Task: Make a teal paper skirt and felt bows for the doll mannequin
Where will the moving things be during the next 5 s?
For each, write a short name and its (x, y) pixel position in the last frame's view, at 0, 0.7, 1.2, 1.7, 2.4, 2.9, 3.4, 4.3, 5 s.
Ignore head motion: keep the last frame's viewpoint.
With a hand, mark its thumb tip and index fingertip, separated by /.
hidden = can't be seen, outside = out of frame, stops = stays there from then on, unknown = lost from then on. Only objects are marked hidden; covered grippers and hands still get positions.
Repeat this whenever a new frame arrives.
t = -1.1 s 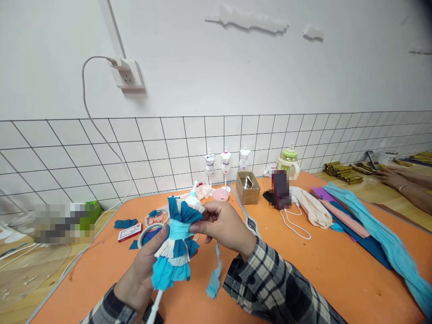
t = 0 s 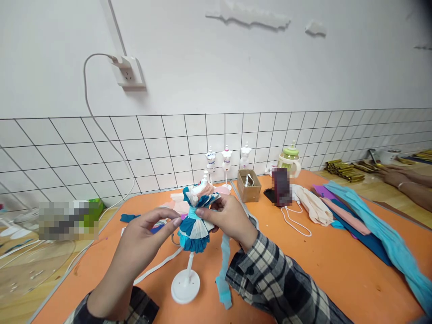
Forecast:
doll mannequin with teal and white paper skirt: (194, 232) (190, 238) (181, 232) (180, 244) (190, 237) (187, 236) (201, 229) (194, 232) (186, 231)
light blue crepe paper strip: (196, 214) (189, 219) (190, 214) (185, 226) (187, 225) (186, 218) (197, 211) (191, 217) (195, 213)
left hand: (182, 220)/(178, 221) (191, 222)/(192, 214) (181, 215)/(183, 220) (177, 224)/(181, 227) (175, 216)/(183, 215) (195, 235)/(190, 215) (186, 234)/(190, 230) (190, 222)/(193, 209) (186, 217)/(190, 215)
right hand: (194, 211)/(198, 209) (187, 219)/(193, 210) (195, 212)/(201, 213) (190, 230)/(191, 221) (185, 227)/(193, 216) (187, 219)/(195, 211) (197, 211)/(208, 211) (188, 217)/(196, 207) (200, 213)/(203, 215)

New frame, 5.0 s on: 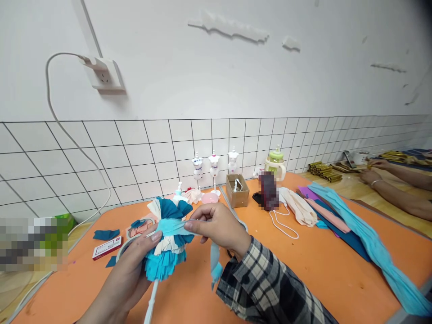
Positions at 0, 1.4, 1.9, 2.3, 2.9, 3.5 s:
doll mannequin with teal and white paper skirt: (165, 248) (177, 250) (179, 249) (177, 244) (167, 248) (165, 274)
light blue crepe paper strip: (176, 227) (175, 230) (176, 230) (175, 227) (175, 226) (170, 249)
left hand: (166, 232)/(171, 229) (163, 228)/(171, 229) (166, 240)/(169, 228) (168, 238)/(170, 219) (163, 234)/(172, 224) (161, 248)/(171, 253)
right hand: (180, 227)/(186, 228) (178, 230)/(179, 225) (178, 225)/(180, 223) (176, 224)/(183, 219) (184, 225)/(192, 226) (175, 249)/(177, 236)

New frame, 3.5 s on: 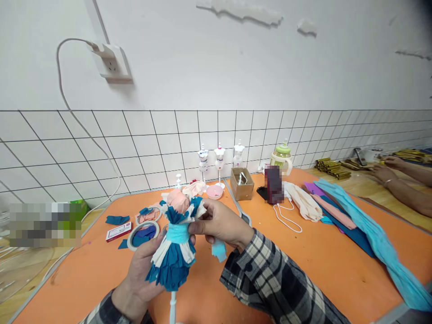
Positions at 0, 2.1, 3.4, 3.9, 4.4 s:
doll mannequin with teal and white paper skirt: (174, 255) (170, 232) (172, 238) (180, 238) (181, 235)
light blue crepe paper strip: (178, 233) (177, 216) (178, 218) (180, 221) (182, 220)
right hand: (184, 232)/(184, 221) (184, 221)/(190, 219) (181, 224)/(185, 217) (180, 221)/(184, 215) (183, 223)/(188, 219)

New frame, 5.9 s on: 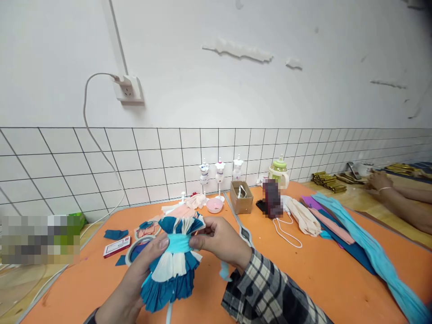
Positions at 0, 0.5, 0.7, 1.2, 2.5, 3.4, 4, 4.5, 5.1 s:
doll mannequin with teal and white paper skirt: (173, 267) (179, 277) (186, 256) (196, 244) (189, 248) (183, 255) (179, 261) (176, 273) (173, 287)
light blue crepe paper strip: (180, 243) (182, 261) (186, 246) (195, 232) (193, 228) (186, 241) (185, 240) (180, 253) (183, 260)
right hand: (185, 248)/(186, 237) (181, 270)/(184, 254) (183, 250)/(189, 234) (191, 230)/(198, 219) (198, 225)/(204, 225) (185, 241)/(187, 233) (189, 243)/(195, 239) (186, 257)/(188, 238) (188, 268)/(189, 257)

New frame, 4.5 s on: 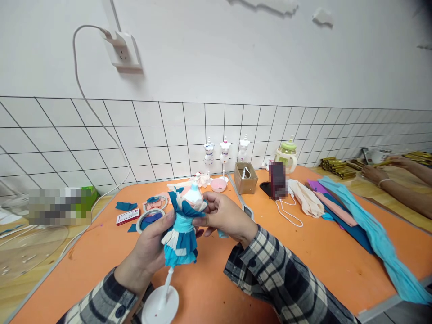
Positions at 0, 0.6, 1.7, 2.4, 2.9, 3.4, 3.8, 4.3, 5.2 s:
doll mannequin with teal and white paper skirt: (181, 239) (178, 251) (185, 228) (184, 229) (182, 230) (189, 226) (186, 225) (185, 225) (190, 229)
light blue crepe paper strip: (184, 222) (187, 228) (191, 211) stops
left hand: (178, 211)/(188, 206) (184, 213)/(201, 223) (187, 212)/(185, 214) (182, 213)/(181, 215) (183, 212)/(186, 208) (183, 207)/(184, 195) (192, 213)/(190, 206) (182, 208)/(184, 205) unknown
right hand: (190, 225)/(191, 210) (192, 235)/(193, 227) (194, 213)/(199, 211) (197, 209)/(199, 210) (193, 214)/(192, 213) (191, 213)/(193, 208) (190, 214)/(194, 205) (195, 205)/(199, 209) (197, 211)/(196, 215)

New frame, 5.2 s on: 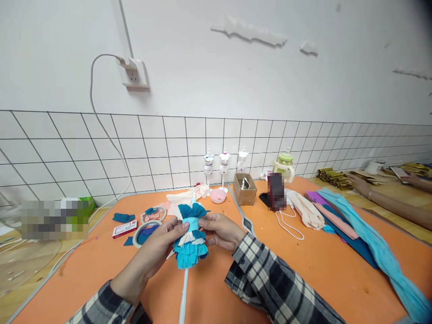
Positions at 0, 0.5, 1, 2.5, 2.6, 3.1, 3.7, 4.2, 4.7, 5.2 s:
doll mannequin with teal and white paper skirt: (190, 242) (195, 244) (204, 251) (206, 257) stops
light blue crepe paper strip: (192, 224) (197, 232) (204, 239) stops
white tape roll: (147, 234) (147, 234) (147, 234) (144, 225) (147, 228) (143, 232) stops
long white tape strip: (143, 256) (143, 256) (143, 256) (143, 256) (143, 256) (176, 240) (162, 279) (170, 275) (173, 271) (175, 269)
right hand: (198, 223)/(196, 227) (200, 229)/(197, 231) (200, 234)/(211, 237) (235, 238)/(234, 238) (235, 239)/(234, 237) (236, 235)/(233, 234) (191, 252)/(187, 245) (176, 277)/(181, 263) (183, 266)/(184, 265) (188, 259)/(189, 259)

